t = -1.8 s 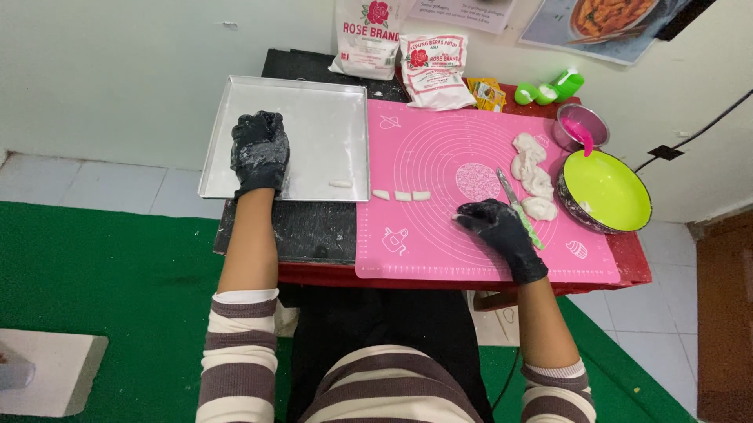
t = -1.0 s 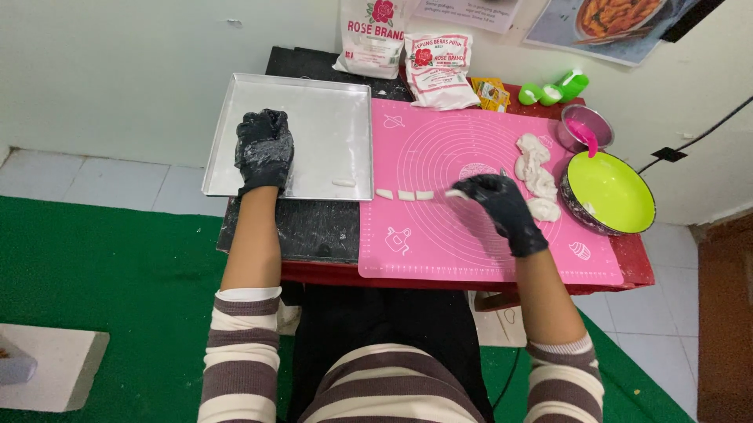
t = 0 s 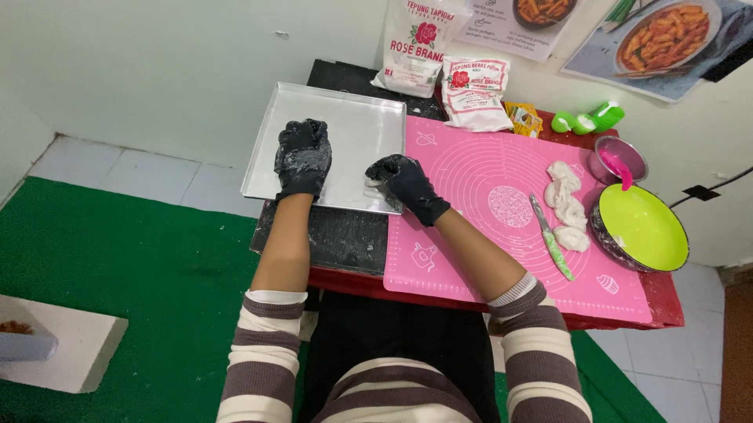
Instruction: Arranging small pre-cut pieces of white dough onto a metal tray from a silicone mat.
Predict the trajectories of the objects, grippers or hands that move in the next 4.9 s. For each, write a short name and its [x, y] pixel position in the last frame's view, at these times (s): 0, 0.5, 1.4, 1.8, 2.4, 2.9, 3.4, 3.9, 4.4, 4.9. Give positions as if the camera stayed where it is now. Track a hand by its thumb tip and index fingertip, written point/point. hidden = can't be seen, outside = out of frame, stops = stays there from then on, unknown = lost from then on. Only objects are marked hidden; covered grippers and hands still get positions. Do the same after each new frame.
left hand: [324, 130]/[311, 122] [324, 132]/[311, 122] [323, 129]/[309, 124] [323, 128]/[312, 123] [326, 129]/[312, 127] [330, 129]/[321, 134] [331, 129]/[323, 138] [331, 129]/[323, 137] [333, 131]/[324, 135] [329, 133]/[320, 130]
right hand: [372, 174]/[368, 172] [377, 178]/[377, 177] [381, 167]/[383, 164] [397, 150]/[395, 140] [386, 146]/[394, 133] [383, 157]/[397, 137] [378, 166]/[393, 138] [389, 160]/[379, 142] [392, 163]/[405, 131] [523, 170]/[547, 151]

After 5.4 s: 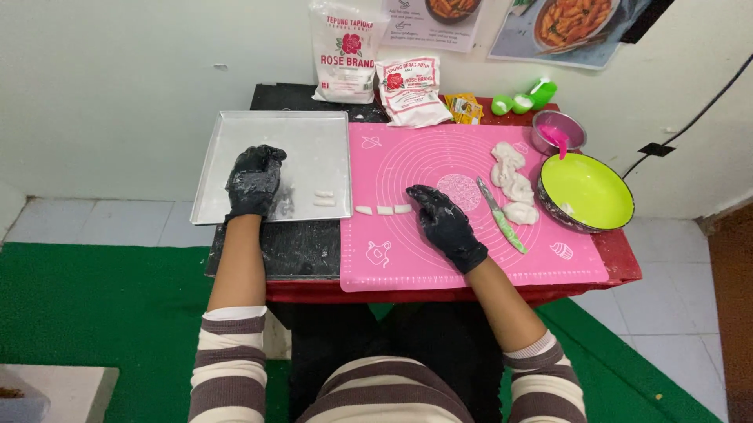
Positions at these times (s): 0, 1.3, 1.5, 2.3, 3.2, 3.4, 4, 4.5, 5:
small white dough piece: [402, 209] [397, 211] [400, 216] [402, 214] [402, 215] [399, 215] [410, 229] hidden hidden
left hand: [279, 150]/[275, 152] [285, 154]/[283, 153] [286, 153]/[283, 153] [279, 154]/[282, 155] [278, 157]/[282, 157] [279, 156]/[283, 156] [278, 160]/[285, 158] [281, 163]/[287, 162] [284, 163]/[287, 165]
right hand: [417, 212]/[405, 191] [404, 224]/[395, 214] [407, 222]/[394, 204] [406, 227]/[404, 195] [399, 232]/[405, 195] [396, 238]/[393, 204] [426, 246]/[422, 227] [385, 252]/[395, 216] [382, 242]/[393, 203]

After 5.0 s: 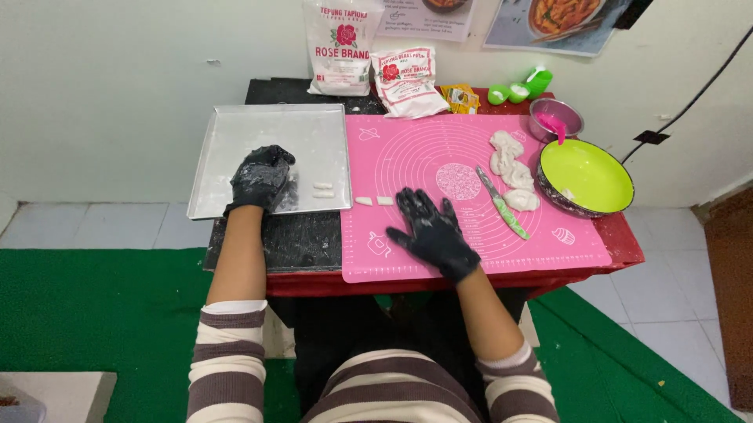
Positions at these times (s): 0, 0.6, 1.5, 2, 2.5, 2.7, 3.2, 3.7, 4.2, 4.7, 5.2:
right hand: [388, 234]/[397, 195] [423, 280]/[429, 232] [385, 244]/[397, 205] [432, 278]/[450, 223] [395, 273]/[405, 218] [385, 241]/[391, 204] [413, 280]/[416, 235] [392, 247]/[395, 212] [479, 203]/[495, 182] [499, 211]/[509, 196] [501, 205]/[509, 201]

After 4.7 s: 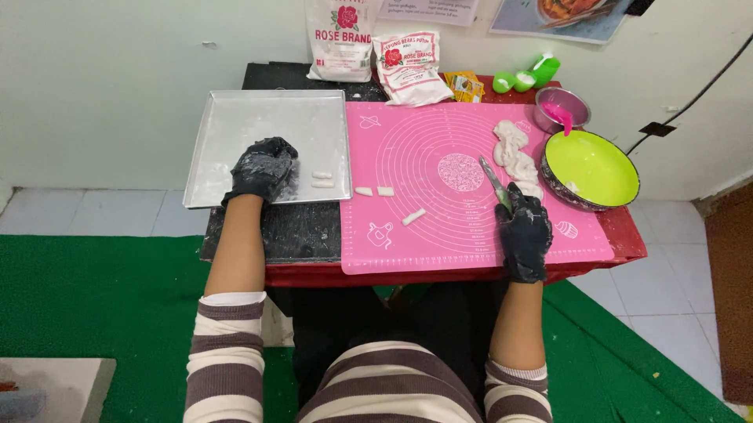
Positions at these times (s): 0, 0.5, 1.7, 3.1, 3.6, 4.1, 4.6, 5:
small white dough piece: [414, 216] [414, 216] [414, 216] [414, 216] [414, 216] [414, 216] [425, 236] hidden
knife with green handle: [501, 192] [500, 193] [445, 238] [496, 203] [497, 212] stops
right hand: [499, 205]/[510, 190] [502, 199]/[510, 195] [447, 248]/[450, 236] [481, 213]/[490, 200] [399, 232]/[394, 206] [444, 255]/[444, 230] [427, 257]/[431, 222] [417, 281]/[419, 235]

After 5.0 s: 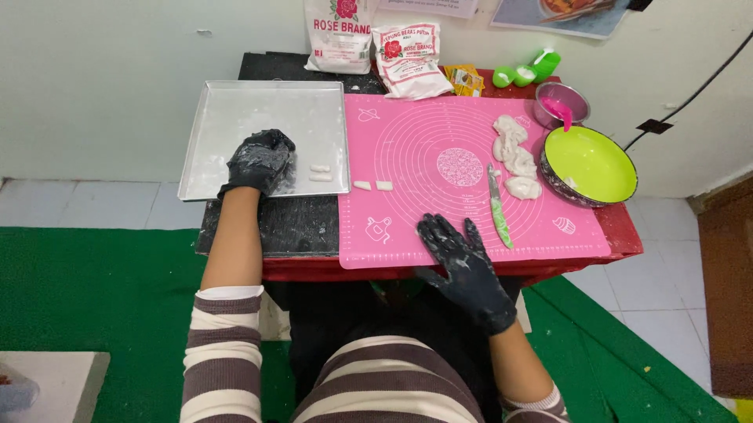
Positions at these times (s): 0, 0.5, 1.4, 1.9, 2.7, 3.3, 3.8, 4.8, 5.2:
small white dough piece: hidden hidden [432, 237] [426, 217] [327, 158] [322, 164] stops
right hand: [416, 275]/[419, 229] [390, 243]/[390, 207] [433, 247]/[422, 226] [424, 224]/[423, 215] [326, 150]/[329, 147] [322, 154]/[325, 151] [331, 159]/[323, 156] [334, 153]/[319, 137] [389, 129]/[385, 121]

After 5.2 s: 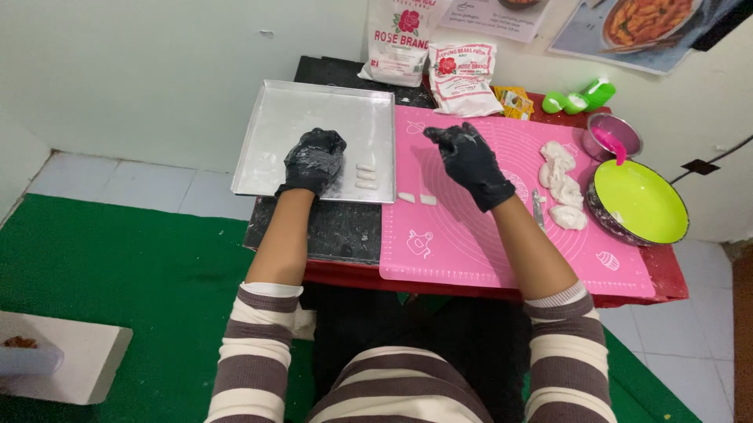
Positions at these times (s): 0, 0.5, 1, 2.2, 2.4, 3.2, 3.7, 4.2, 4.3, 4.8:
small white dough piece: [428, 200] [429, 203] [430, 206] hidden hidden [473, 243] hidden hidden hidden [484, 247]
right hand: [435, 142]/[432, 134] [420, 199]/[415, 183] [431, 214]/[424, 200] [436, 228]/[423, 207] [454, 231]/[441, 221] [500, 272]/[487, 246] [448, 268]/[448, 229] [440, 261]/[438, 223] [458, 269]/[453, 231] [490, 290]/[493, 245]

